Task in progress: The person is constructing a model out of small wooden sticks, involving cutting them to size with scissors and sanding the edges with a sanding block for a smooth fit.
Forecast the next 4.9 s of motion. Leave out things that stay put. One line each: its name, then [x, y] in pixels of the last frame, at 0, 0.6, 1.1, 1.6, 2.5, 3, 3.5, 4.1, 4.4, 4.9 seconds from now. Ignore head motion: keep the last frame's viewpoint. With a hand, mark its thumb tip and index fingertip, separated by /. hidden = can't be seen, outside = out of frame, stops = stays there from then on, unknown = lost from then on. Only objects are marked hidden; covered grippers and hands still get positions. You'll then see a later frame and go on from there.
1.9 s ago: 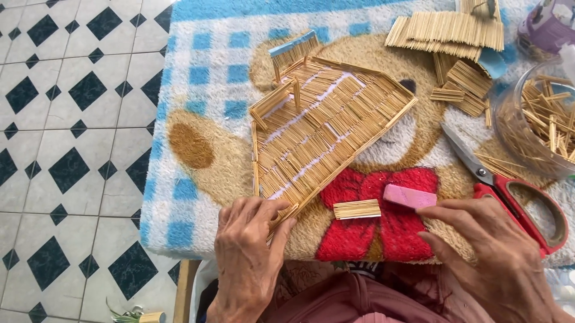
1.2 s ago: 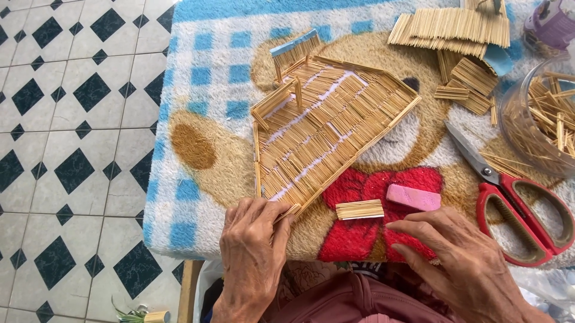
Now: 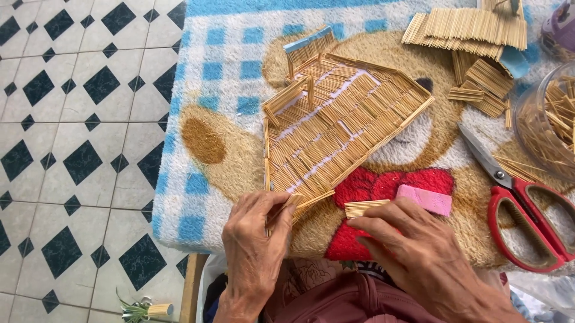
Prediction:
small panel of glued wooden sticks: [283, 209] [284, 206] [214, 144] [190, 98] [196, 95] stops
left hand: [297, 204]/[290, 199] [293, 204]/[286, 199] [212, 139]/[210, 135] [185, 93]/[186, 90] [192, 90]/[193, 89] stops
right hand: [362, 239]/[352, 221] [309, 202]/[311, 199] [309, 194]/[306, 193] [308, 199]/[295, 199] [303, 203]/[295, 202] [303, 208]/[295, 204] [305, 206]/[296, 205] [301, 207]/[294, 204] stops

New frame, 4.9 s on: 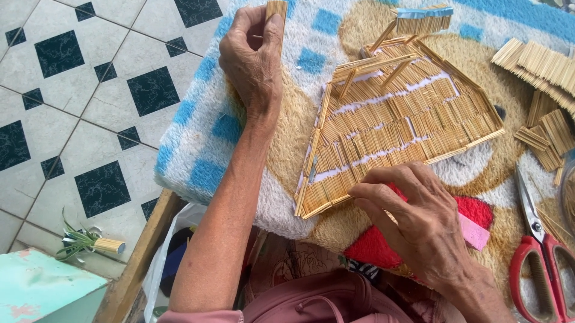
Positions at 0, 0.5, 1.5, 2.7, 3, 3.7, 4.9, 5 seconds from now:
small panel of glued wooden sticks: [277, 22] [277, 16] [280, 17] [521, 270] outside outside outside outside
red-handled scissors: [539, 235] [539, 235] [539, 235] outside [553, 310] outside outside outside
left hand: [276, 17]/[274, 16] [274, 16]/[275, 17] [280, 17]/[279, 16] [534, 284]/[514, 256] outside/[574, 315] outside outside outside
right hand: [360, 198]/[353, 191] [317, 213]/[311, 206] [319, 218]/[317, 204] outside outside outside outside outside

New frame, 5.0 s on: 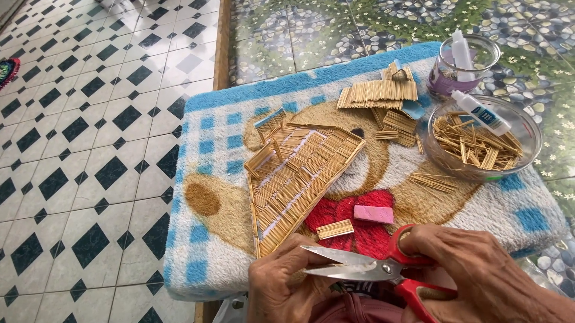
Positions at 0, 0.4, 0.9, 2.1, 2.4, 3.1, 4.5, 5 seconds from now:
small panel of glued wooden sticks: [323, 266] [328, 270] [332, 263] [334, 249] [325, 255] [307, 239] hidden [329, 240]
red-handled scissors: [389, 268] [388, 275] [400, 256] [396, 249] [397, 252] [405, 257] hidden [394, 238]
left hand: [347, 268]/[345, 259] [355, 278]/[348, 265] [346, 267]/[348, 260] [342, 253]/[341, 247] [335, 252]/[327, 242] [297, 232]/[283, 219] unknown
right hand: [402, 286]/[408, 263] [398, 292]/[407, 272] [399, 301]/[412, 257] [395, 289]/[409, 264] [405, 285]/[409, 275] [415, 300]/[416, 285] [440, 200]/[442, 202] [412, 270]/[404, 226]

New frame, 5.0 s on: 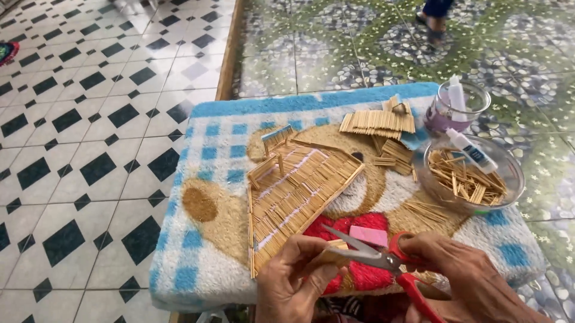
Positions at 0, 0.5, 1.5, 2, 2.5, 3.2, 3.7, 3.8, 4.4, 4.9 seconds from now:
small panel of glued wooden sticks: [332, 257] [330, 259] [342, 270] [330, 254] [333, 255] [325, 253] [315, 245] [314, 247] [323, 249] [331, 251]
red-handled scissors: [392, 262] [383, 261] [391, 264] [416, 214] [392, 211] stops
pink sanding block: [368, 236] [368, 236] [368, 236] [368, 236] [367, 230] [370, 237] [368, 250] [373, 238] [344, 250] [374, 223]
left hand: [337, 264]/[330, 249] [339, 260]/[339, 255] [353, 276]/[360, 263] [335, 261]/[337, 241] [343, 260]/[341, 249] [344, 254]/[335, 245] [325, 244]/[329, 237] [327, 246]/[329, 237] [336, 249]/[331, 240] [338, 252]/[335, 240]
right hand: [406, 295]/[400, 251] [392, 299]/[387, 257] [387, 310]/[397, 278] [413, 242]/[423, 227] [374, 240]/[374, 229] [383, 261]/[379, 233] [381, 274]/[375, 245] [387, 264]/[382, 232] [354, 268]/[352, 235] [376, 248]/[375, 223]

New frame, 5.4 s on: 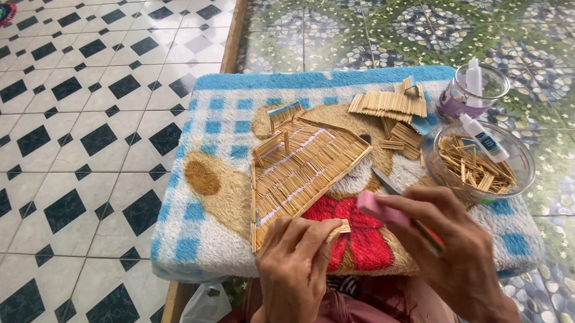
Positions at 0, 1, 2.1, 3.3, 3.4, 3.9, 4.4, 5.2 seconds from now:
small panel of glued wooden sticks: [334, 233] [335, 234] hidden [341, 240] [340, 240] [330, 239] [337, 253] [335, 240]
pink sanding block: [383, 209] [379, 215] [354, 233] [387, 213] [363, 240] [363, 235] [372, 227] [370, 217]
left hand: [337, 232]/[335, 217] [346, 236]/[340, 223] [345, 241]/[345, 225] [349, 239]/[337, 226] [350, 241]/[336, 236] [350, 238]/[342, 235] [353, 251]/[359, 253] [346, 246]/[350, 240]
right hand: [386, 234]/[384, 208] [379, 236]/[373, 211] [375, 238]/[361, 216] [387, 237]/[381, 211] [375, 251]/[370, 223] [381, 236]/[370, 217] [389, 236]/[382, 211] [378, 234]/[372, 208]

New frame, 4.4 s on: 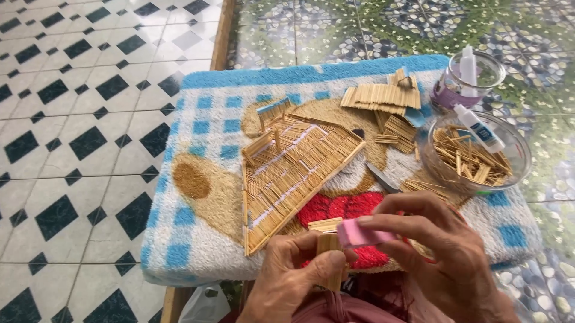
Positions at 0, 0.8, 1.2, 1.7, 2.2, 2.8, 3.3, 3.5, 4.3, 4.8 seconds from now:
small panel of glued wooden sticks: [330, 258] [328, 244] [314, 229] [323, 235] [324, 236] [320, 234] [320, 246] [325, 249] [315, 236] [313, 235]
pink sanding block: [364, 233] [361, 222] [350, 225] [373, 211] [365, 220] [356, 207] [350, 225] [355, 210] [348, 202] [343, 207]
left hand: [346, 257]/[353, 257] [339, 250]/[343, 243] [328, 227]/[318, 234] [328, 234]/[322, 225] [329, 235]/[325, 224] [328, 235]/[323, 226] [336, 246]/[343, 232] [338, 252]/[344, 241] [329, 242]/[337, 235] [319, 237]/[320, 224]
right hand: [383, 239]/[375, 213] [371, 237]/[364, 210] [355, 231]/[344, 210] [363, 254]/[352, 206] [364, 242]/[358, 213] [360, 221]/[358, 197] [367, 236]/[356, 214] [372, 226]/[358, 208] [354, 214]/[348, 200] [332, 243]/[333, 237]

